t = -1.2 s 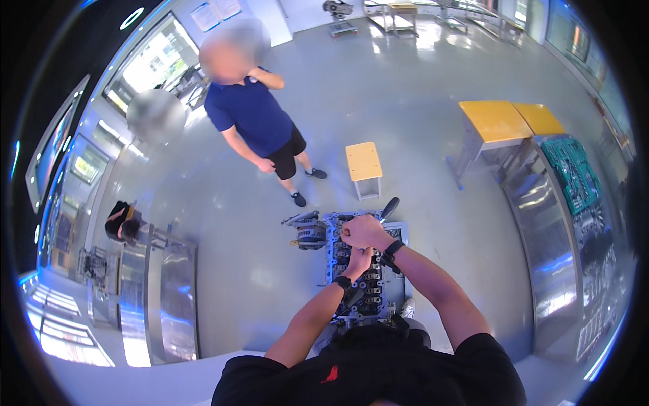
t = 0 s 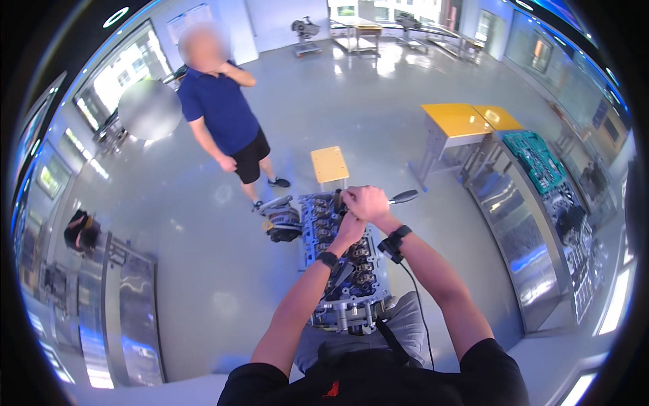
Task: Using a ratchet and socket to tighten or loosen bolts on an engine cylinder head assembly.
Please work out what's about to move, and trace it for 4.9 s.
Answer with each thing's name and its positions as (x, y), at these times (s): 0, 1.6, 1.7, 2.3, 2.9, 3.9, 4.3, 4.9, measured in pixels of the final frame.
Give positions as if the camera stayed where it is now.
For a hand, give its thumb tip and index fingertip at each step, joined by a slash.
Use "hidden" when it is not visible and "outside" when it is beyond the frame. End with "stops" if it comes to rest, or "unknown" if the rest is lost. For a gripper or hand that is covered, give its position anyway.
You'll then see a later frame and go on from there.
black-handled ratchet wrench with socket extension: (389, 201) (380, 208) (379, 206) (366, 227) (381, 229) (338, 197) (315, 207) (325, 199)
left hand: (365, 215)/(367, 211) (364, 223)/(362, 216) (364, 223)/(362, 216) (353, 250)/(348, 244) (360, 251)/(351, 247) (344, 230)/(337, 228) (346, 238)/(340, 236) (351, 233)/(345, 231)
right hand: (344, 197)/(351, 201) (335, 210)/(346, 208) (336, 211)/(347, 209) (329, 242)/(335, 235) (345, 243)/(346, 236) (346, 230)/(341, 226) (349, 238)/(342, 233) (351, 236)/(348, 228)

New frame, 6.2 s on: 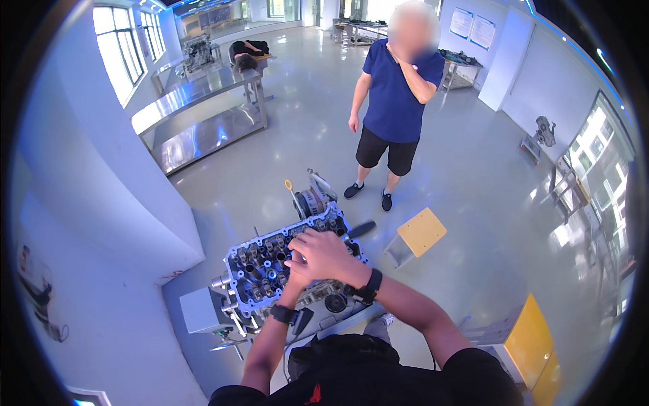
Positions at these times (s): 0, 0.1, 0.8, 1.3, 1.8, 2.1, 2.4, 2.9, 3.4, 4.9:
black-handled ratchet wrench with socket extension: (343, 239) (336, 221) (340, 220) (347, 246) (328, 221) (340, 233) (330, 215) (330, 217) (341, 233) (326, 219)
left hand: (323, 261)/(313, 242) (323, 260)/(319, 238) (326, 254)/(318, 232) (324, 251)/(313, 234) stops

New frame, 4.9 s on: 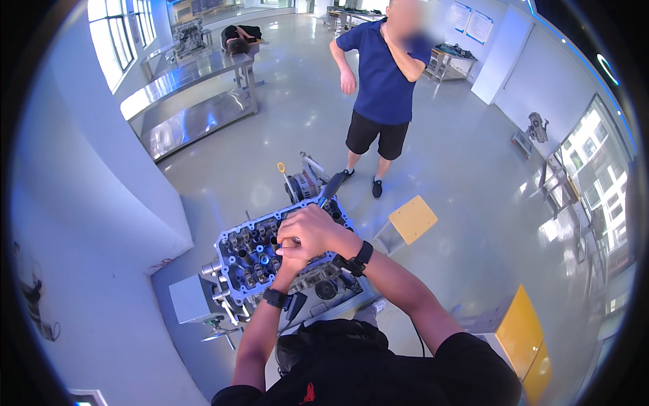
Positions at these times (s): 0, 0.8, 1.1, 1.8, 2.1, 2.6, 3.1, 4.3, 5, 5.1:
black-handled ratchet wrench with socket extension: (320, 204) (318, 201) (306, 195) (284, 197) (306, 195) (337, 218) (335, 274) (340, 227) (334, 215) (333, 214)
left hand: (313, 238)/(305, 223) (310, 234)/(299, 221) (315, 235)/(309, 225) (310, 237)/(310, 231) (305, 238)/(308, 232) (309, 229)/(312, 229) (313, 242)/(315, 248) (319, 232)/(317, 242) stops
right hand: (284, 254)/(291, 244) (278, 245)/(282, 237) (271, 231)/(283, 230) (262, 243)/(284, 231) (258, 216)/(273, 220) (282, 220)/(291, 225) (286, 272)/(290, 244) (330, 245)/(335, 218) (358, 212)/(358, 190) (354, 216)/(358, 193)

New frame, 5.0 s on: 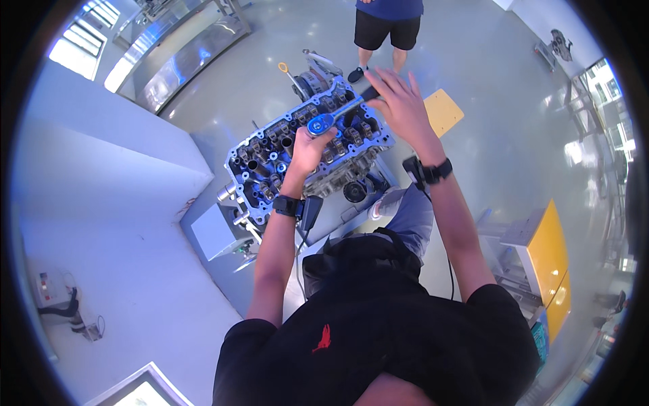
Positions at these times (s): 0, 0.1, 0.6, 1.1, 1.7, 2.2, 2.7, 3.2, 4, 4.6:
black-handled ratchet wrench with socket extension: (348, 107) (346, 105) (344, 136) (337, 156) (329, 122) (325, 140) (309, 160) (316, 124) (320, 137) (343, 140)
left hand: (334, 130)/(334, 137) (335, 130)/(334, 138) (321, 133)/(317, 145) (315, 129)/(311, 145) (315, 136)/(315, 140) (300, 127)/(301, 139) (296, 127)/(296, 144) (295, 131)/(291, 150) (296, 136)/(295, 149) (314, 144)/(315, 148)
right hand: (375, 100)/(371, 75) (371, 105)/(372, 78) (393, 150)/(394, 129) (374, 190)/(382, 174) (372, 102)/(371, 96) (363, 160)/(365, 149) (352, 201)/(351, 190) (369, 116)/(369, 102) (376, 130)/(369, 124) (378, 134)/(361, 119)

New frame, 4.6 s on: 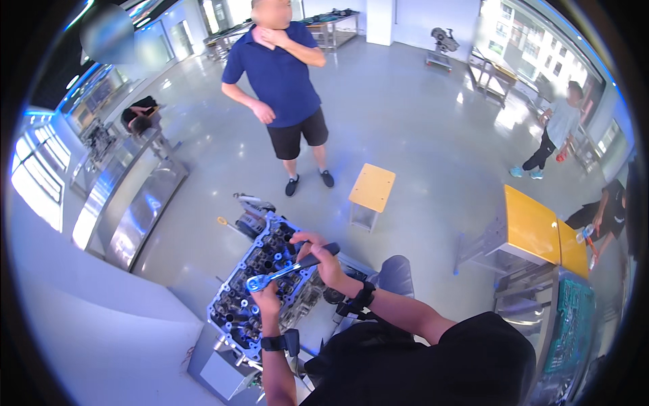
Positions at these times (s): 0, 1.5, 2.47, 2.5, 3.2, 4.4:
black-handled ratchet wrench with socket extension: (292, 268) (295, 274) (291, 303) (290, 304) (301, 299) (276, 235)
left hand: (272, 277)/(274, 281) (275, 276)/(281, 284) (267, 279)/(262, 281) (268, 279)/(262, 282) (275, 271)/(276, 281) (279, 264)/(285, 274)
right hand: (313, 255)/(296, 248) (285, 272)/(272, 276) (282, 302)/(268, 290) (281, 305)/(267, 292) (289, 299)/(274, 292) (281, 263)/(276, 251)

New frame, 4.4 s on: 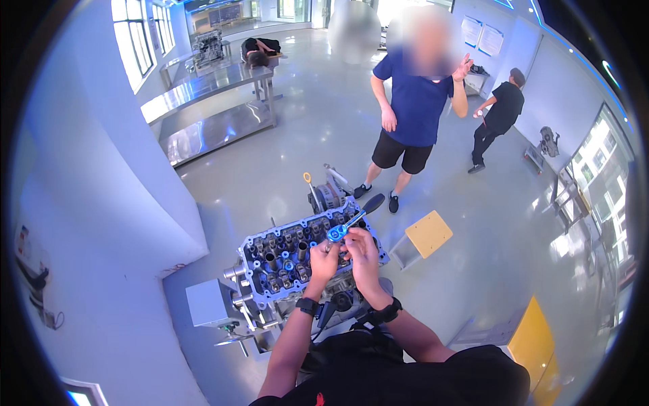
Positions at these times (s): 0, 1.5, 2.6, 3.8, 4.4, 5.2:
black-handled ratchet wrench with socket extension: (356, 217) (368, 229) (294, 258) (359, 273) (301, 265) (366, 255)
left hand: (339, 242)/(336, 254) (343, 239)/(338, 249) (343, 249)/(335, 241) (297, 314)/(299, 307) (318, 299)/(321, 293) (340, 227)/(349, 231)
right hand: (349, 241)/(350, 230) (390, 240)/(380, 241) (294, 265)/(308, 253) (367, 286)/(355, 257) (311, 270)/(310, 242) (368, 266)/(364, 244)

